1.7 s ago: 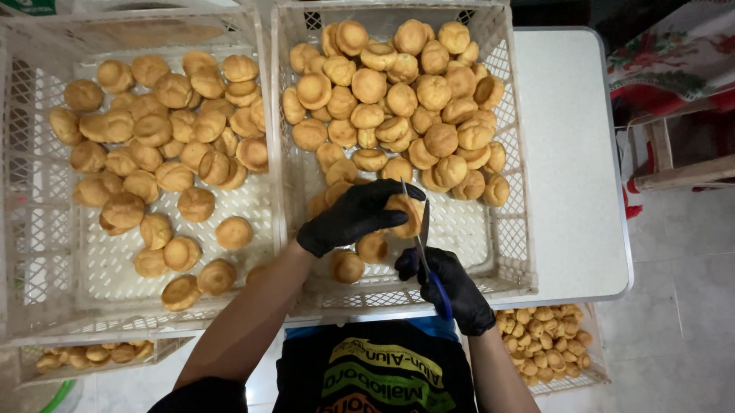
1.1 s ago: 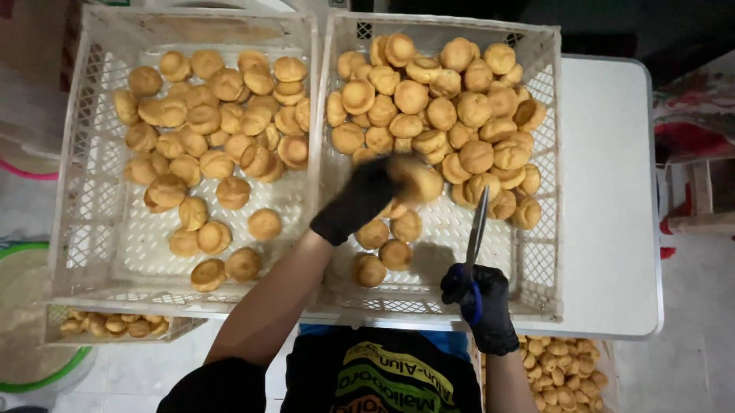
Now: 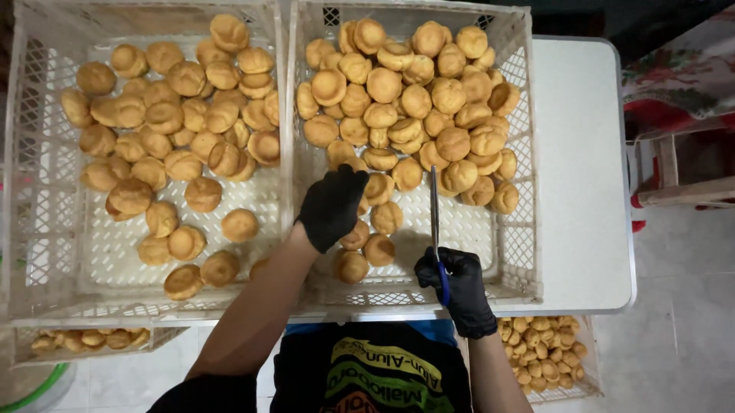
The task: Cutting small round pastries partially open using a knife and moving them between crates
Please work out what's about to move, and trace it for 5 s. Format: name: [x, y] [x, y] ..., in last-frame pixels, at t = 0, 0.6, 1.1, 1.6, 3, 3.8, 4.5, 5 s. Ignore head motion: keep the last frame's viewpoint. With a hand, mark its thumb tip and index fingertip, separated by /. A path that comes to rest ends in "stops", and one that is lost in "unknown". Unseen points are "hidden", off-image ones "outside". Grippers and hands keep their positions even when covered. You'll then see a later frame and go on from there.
blue-handled scissors: [436, 245] [427, 257] [419, 259] [419, 260] [443, 254] [430, 251] [432, 250] [416, 255]
round golden pastry: hidden [393, 179] [379, 163] [382, 167] [297, 139] [247, 98] stops
round golden pastry: hidden hidden hidden hidden hidden [378, 188] [412, 175] [397, 162]
left hand: [354, 203]/[361, 185] [399, 180]/[400, 153] [375, 165]/[371, 127] [382, 174]/[379, 133] [322, 168]/[363, 121] [379, 199]/[367, 178] [404, 191]/[389, 138] [393, 177]/[376, 125]
right hand: [402, 277]/[420, 268] [401, 288]/[420, 281] [401, 290]/[415, 280] [401, 295]/[409, 281] [416, 294]/[423, 282] [399, 288]/[415, 273] [404, 283]/[414, 273] [400, 293]/[407, 285]

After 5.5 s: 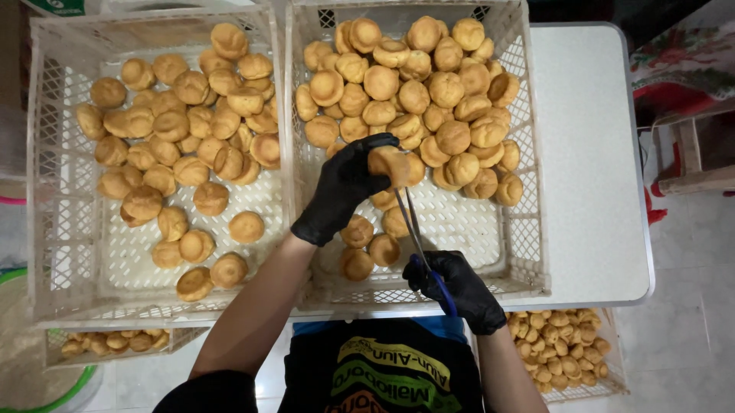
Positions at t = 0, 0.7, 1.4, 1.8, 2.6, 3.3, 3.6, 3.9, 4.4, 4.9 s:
blue-handled scissors: [419, 250] [429, 249] [442, 243] [453, 240] [425, 245] [422, 246] [428, 243] [430, 243] [452, 233] [445, 235]
round golden pastry: [389, 165] [413, 186] [172, 83] [91, 92] stops
round golden pastry: [385, 196] [385, 196] [385, 196] [383, 194] [375, 155] [381, 169] [399, 184] [403, 192] [349, 141] [142, 80]
left hand: [397, 182]/[386, 135] [422, 214]/[426, 157] [373, 154]/[354, 114] [390, 212]/[394, 179] [391, 176]/[373, 123] [406, 196]/[380, 137] [418, 220]/[403, 159] [427, 231]/[417, 157] [359, 156]/[355, 113] [343, 202]/[341, 202]
right hand: [401, 287]/[407, 280] [405, 280]/[409, 254] [409, 266]/[420, 255] [424, 259]/[430, 254] [406, 271]/[406, 258] [405, 272]/[403, 262] [410, 270]/[408, 259] [409, 265]/[411, 257] [424, 258]/[429, 257] [417, 260]/[425, 252]

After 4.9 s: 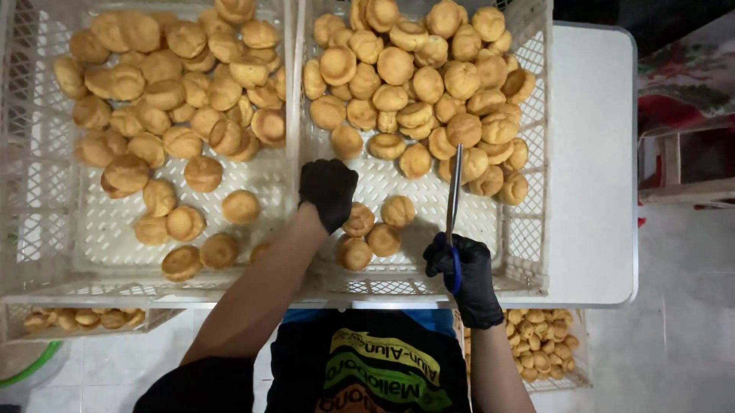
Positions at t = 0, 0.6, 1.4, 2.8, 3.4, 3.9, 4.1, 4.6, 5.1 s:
blue-handled scissors: [450, 229] [445, 229] [425, 244] [455, 235] [456, 236] [443, 224] [427, 227] [426, 230] [436, 237]
round golden pastry: hidden [389, 153] [396, 152] hidden [176, 7] stops
round golden pastry: [397, 211] [397, 211] [397, 211] [397, 211] [408, 214] [391, 145] [385, 140] [388, 145] [416, 179]
left hand: [346, 188]/[344, 187] [408, 170]/[410, 126] [408, 163]/[402, 118] [416, 192]/[421, 154] [411, 229]/[422, 192] [399, 150]/[391, 105] [384, 145]/[375, 106] [393, 152]/[387, 113] [419, 194]/[423, 160]
right hand: [420, 253]/[428, 245] [422, 256]/[428, 251] [405, 282]/[407, 263] [423, 265]/[433, 256] [421, 262]/[433, 254] [420, 263]/[425, 239] [413, 279]/[417, 255] [415, 284]/[421, 266] [412, 272]/[413, 239]

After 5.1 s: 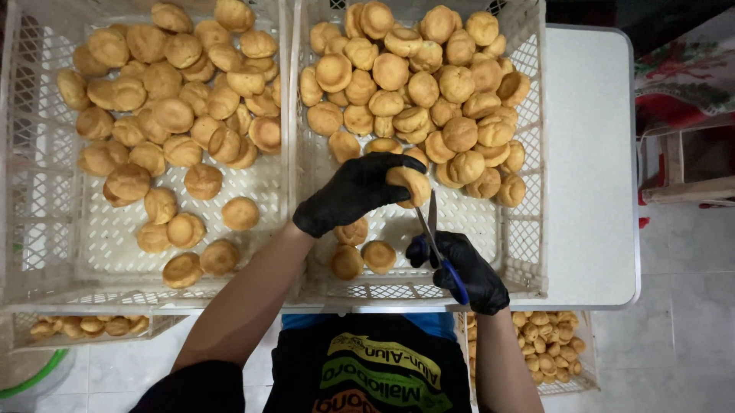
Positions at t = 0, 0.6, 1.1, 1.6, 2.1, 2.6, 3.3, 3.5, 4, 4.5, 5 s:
blue-handled scissors: [432, 241] [470, 224] [455, 227] [455, 221] [419, 236] [420, 240] [424, 239] [430, 238] [429, 236] [469, 223] [444, 224]
round golden pastry: [408, 185] [352, 144] [174, 180] stops
round golden pastry: [350, 229] [350, 229] [351, 232] [371, 152] [373, 149] [380, 161] [397, 178] [415, 194] [415, 199] [243, 161] [267, 193]
left hand: [413, 199]/[416, 165] [378, 178]/[382, 152] [373, 243]/[387, 213] [394, 172]/[392, 128] [381, 161]/[383, 111] [389, 174]/[390, 127] [408, 194]/[413, 151] [428, 213]/[433, 170] [420, 220]/[431, 197] [389, 243]/[414, 183] [397, 272]/[419, 241]
right hand: [408, 276]/[409, 244] [432, 254]/[445, 246] [424, 252]/[437, 242] [422, 248]/[433, 240] [418, 274]/[419, 238] [415, 275]/[415, 238] [413, 278]/[409, 237] [410, 277]/[406, 235] [411, 285]/[421, 268] [426, 254]/[439, 245] [415, 250]/[425, 241]

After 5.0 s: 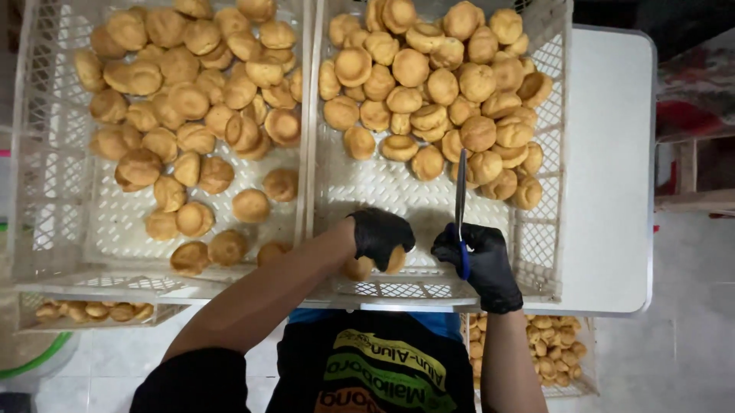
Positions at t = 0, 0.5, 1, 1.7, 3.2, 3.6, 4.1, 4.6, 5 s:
blue-handled scissors: [459, 224] [466, 226] [444, 235] [451, 236] [471, 222] [473, 220] [453, 226] [443, 232] [452, 226]
round golden pastry: [393, 258] [411, 144] [403, 137] [435, 193] [249, 171] stops
round golden pastry: [357, 267] [357, 267] [357, 267] [357, 267] [343, 269] [434, 182] [412, 134] [414, 144] [442, 177]
left hand: [408, 270]/[432, 240] [419, 147]/[411, 108] [406, 135]/[396, 98] [446, 202]/[444, 168] [421, 247]/[444, 213] [433, 185]/[448, 145] [422, 168]/[405, 104] [428, 176]/[410, 110] [454, 210]/[450, 144]
right hand: [428, 249]/[439, 240] [442, 259]/[439, 245] [426, 268]/[427, 240] [428, 268]/[435, 257] [440, 241]/[445, 249] [443, 242]/[446, 242] [434, 258]/[432, 249] [428, 263]/[426, 261] [428, 261]/[425, 237]

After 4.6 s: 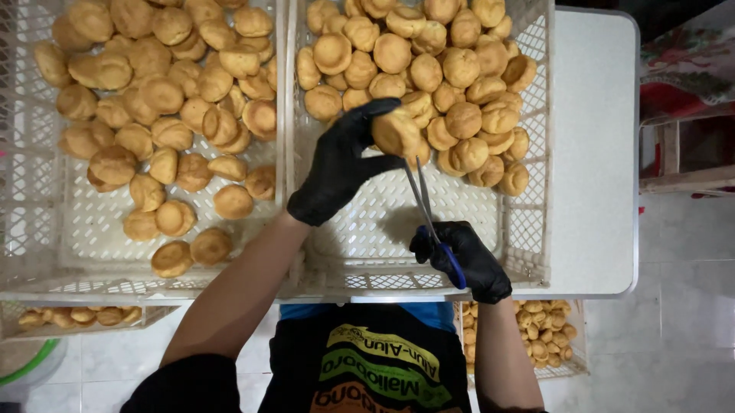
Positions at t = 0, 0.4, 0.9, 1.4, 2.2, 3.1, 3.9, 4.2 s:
blue-handled scissors: [430, 224] [438, 217] [465, 215] [482, 219] [491, 211] [455, 209] [426, 220] [430, 218]
round golden pastry: [396, 134] [426, 168] [341, 196] [260, 223] stops
round golden pastry: hidden hidden hidden hidden hidden [381, 120] [384, 133] [400, 158]
left hand: [411, 167]/[390, 99] [439, 201]/[432, 133] [374, 180]/[380, 135] [428, 175]/[444, 134] [508, 177]/[518, 160] [412, 146]/[395, 88] [394, 141]/[384, 97] [419, 171]/[416, 129]
right hand: [414, 256]/[413, 253] [415, 253]/[412, 229] [430, 236]/[441, 241] [448, 247]/[459, 241] [439, 236]/[456, 226] [424, 235]/[438, 226] [409, 267]/[417, 249] [411, 264]/[419, 254]

